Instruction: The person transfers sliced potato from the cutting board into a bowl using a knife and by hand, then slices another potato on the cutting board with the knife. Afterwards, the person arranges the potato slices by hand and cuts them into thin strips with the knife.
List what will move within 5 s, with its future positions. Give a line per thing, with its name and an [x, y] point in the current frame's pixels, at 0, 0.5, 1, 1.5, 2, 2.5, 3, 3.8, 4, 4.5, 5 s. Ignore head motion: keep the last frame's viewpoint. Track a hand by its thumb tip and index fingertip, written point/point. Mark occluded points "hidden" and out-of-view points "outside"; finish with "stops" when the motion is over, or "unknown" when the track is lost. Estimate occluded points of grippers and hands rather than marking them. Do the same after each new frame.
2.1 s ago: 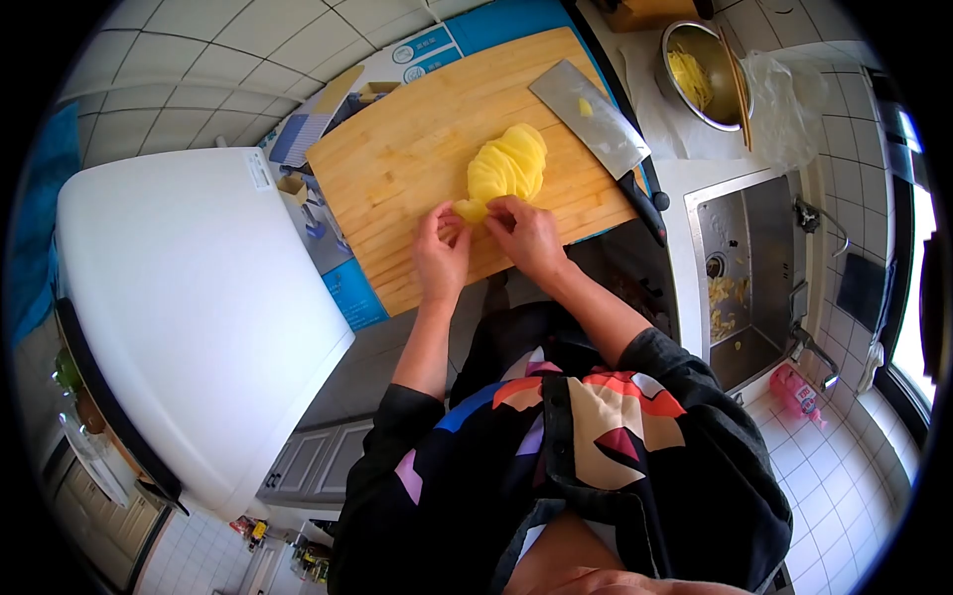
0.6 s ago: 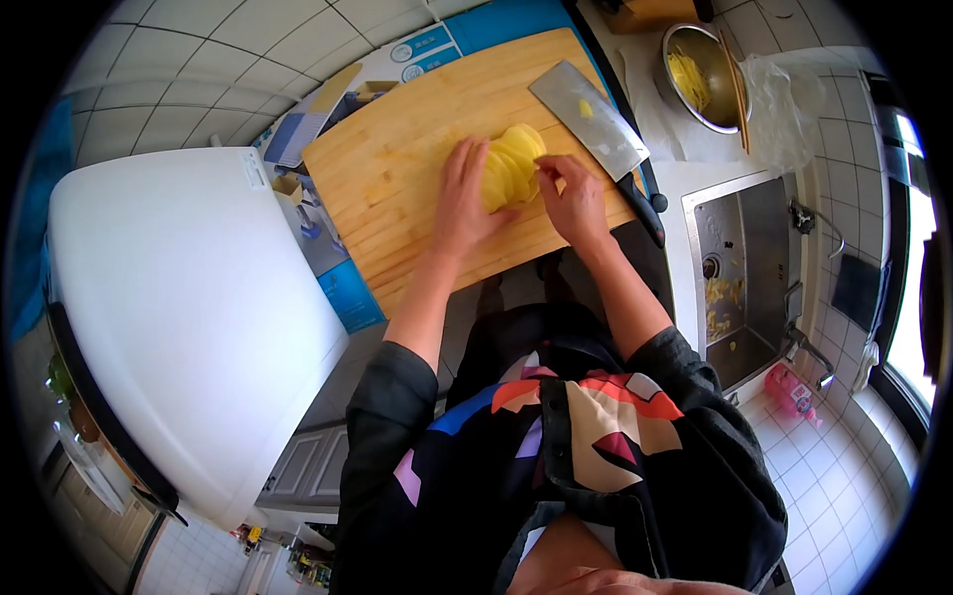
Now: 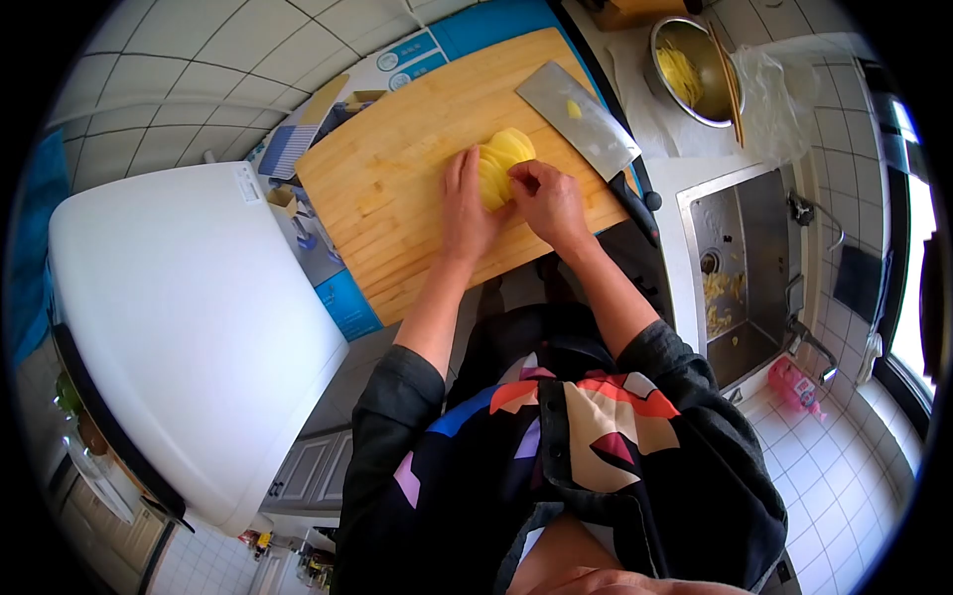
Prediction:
small potato piece: [573, 109] [573, 109] [573, 109] [573, 109] [573, 109] [573, 109] [569, 108] [566, 111] [566, 116] [509, 231] hidden
left hand: [515, 200]/[476, 146] [512, 201]/[485, 140] [515, 199]/[480, 139] [516, 196]/[483, 132] [514, 184]/[493, 127] [505, 179]/[495, 133] [482, 217]/[436, 160] [473, 240]/[454, 215] [467, 243]/[447, 221] [472, 241]/[448, 213] [478, 241]/[458, 209]
right hand: [518, 181]/[520, 170] [533, 158]/[525, 144] [521, 137]/[499, 128] [526, 137]/[512, 113] [512, 184]/[531, 151] [487, 185]/[522, 143] [576, 115]/[581, 109] [576, 116]/[572, 106] [575, 122]/[571, 113] [492, 231]/[492, 221] [492, 212]/[498, 204]

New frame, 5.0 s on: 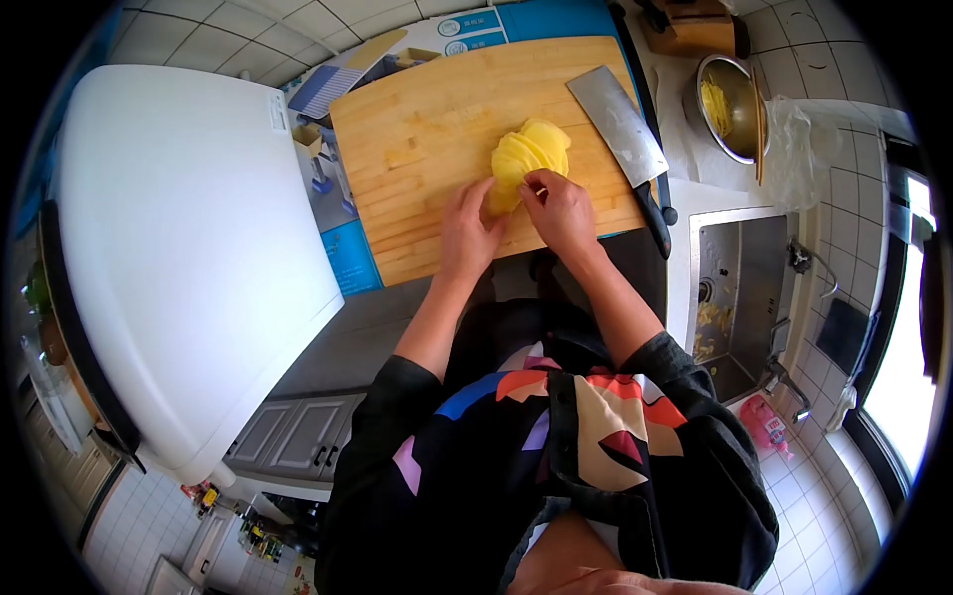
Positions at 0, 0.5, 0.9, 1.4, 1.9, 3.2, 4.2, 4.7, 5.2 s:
pile of yellow potato slices: [524, 161] [514, 162] [517, 154] [523, 164] [523, 161] [535, 154] stops
left hand: [503, 216]/[492, 179] [501, 215]/[489, 182] [503, 217]/[490, 186] [496, 220]/[478, 194] [491, 215]/[477, 191] [541, 181]/[524, 125] [543, 190]/[529, 125] [553, 180]/[537, 116] [552, 175]/[534, 117]
right hand: [526, 190]/[532, 184] [518, 165]/[520, 165] [508, 181]/[512, 176] [526, 203]/[530, 197] [508, 195]/[517, 193] [559, 142]/[561, 133] [583, 133]/[582, 121] [570, 168]/[572, 153] [566, 129]/[562, 114]

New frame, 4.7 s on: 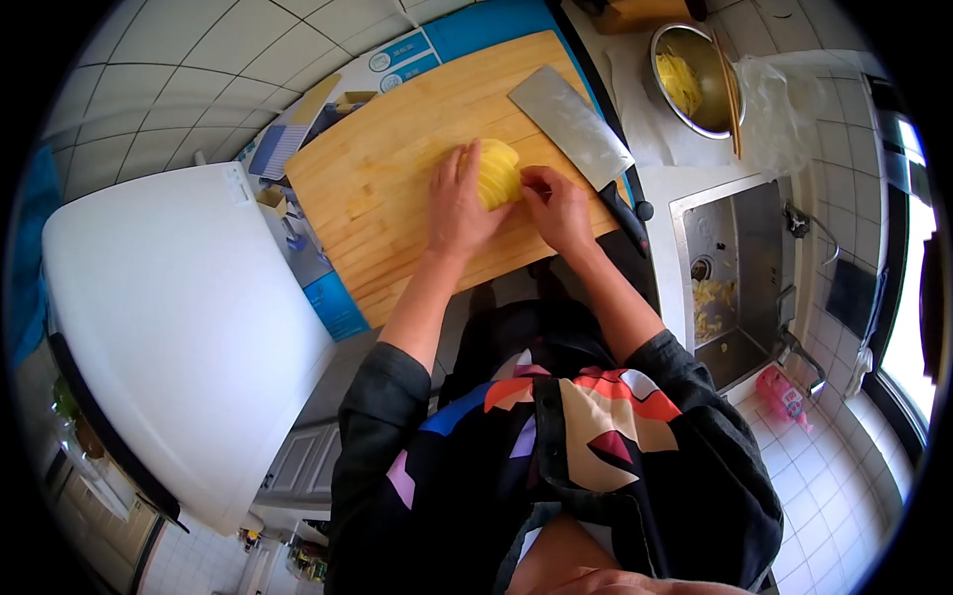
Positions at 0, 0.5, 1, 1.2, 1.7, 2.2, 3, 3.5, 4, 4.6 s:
pile of yellow potato slices: [494, 176] [490, 174] [493, 176] [490, 179] [482, 187] [474, 195] [472, 195] [484, 175] [481, 172] [471, 191]
cleaver with black handle: [584, 141] [584, 141] [584, 141] [584, 141] [584, 141] [584, 141] [584, 141] [583, 140] [559, 145] [523, 163]
left hand: [509, 202]/[478, 142] [507, 197]/[475, 143] [505, 198]/[477, 142] [496, 195]/[485, 149] [501, 197]/[482, 144] [481, 250]/[417, 195] [469, 245]/[428, 216] [490, 178]/[471, 190] [489, 172]/[465, 181] [494, 174]/[458, 178]
right hand: [524, 187]/[525, 170] [512, 147]/[505, 131] [511, 169]/[515, 141] [476, 202]/[488, 144] [483, 199]/[495, 141] [537, 185]/[535, 152] [545, 214]/[546, 182] [605, 208]/[622, 185] [590, 209]/[603, 196] [556, 221]/[571, 217]

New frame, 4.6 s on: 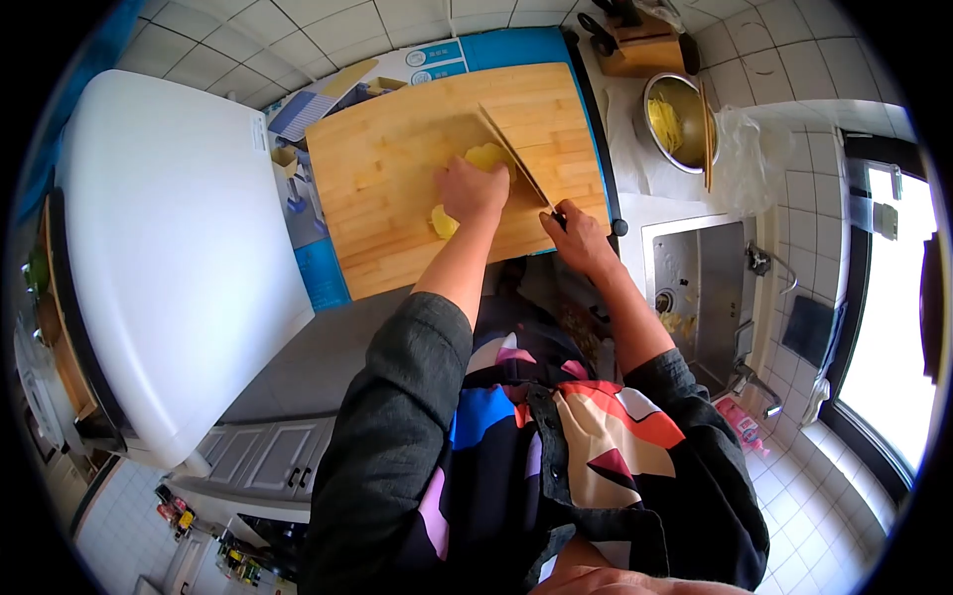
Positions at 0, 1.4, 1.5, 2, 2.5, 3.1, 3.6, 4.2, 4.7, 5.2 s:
right hand: [545, 216]/[558, 218] [551, 194]/[558, 216] [552, 196]/[558, 218] [553, 197]/[559, 219] [552, 192]/[556, 214] [542, 197]/[549, 216] [552, 206]/[560, 227] [554, 204]/[558, 222] stops

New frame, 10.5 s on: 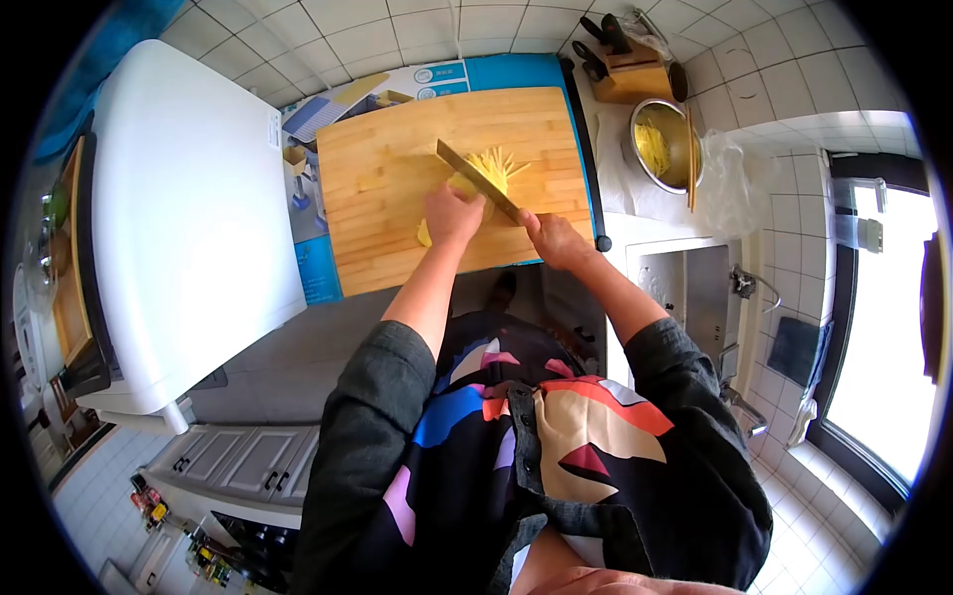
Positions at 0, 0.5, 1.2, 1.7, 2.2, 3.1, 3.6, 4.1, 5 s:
right hand: [520, 212]/[529, 231] [522, 211]/[529, 229] [532, 228]/[542, 248] [528, 224]/[537, 244] stops

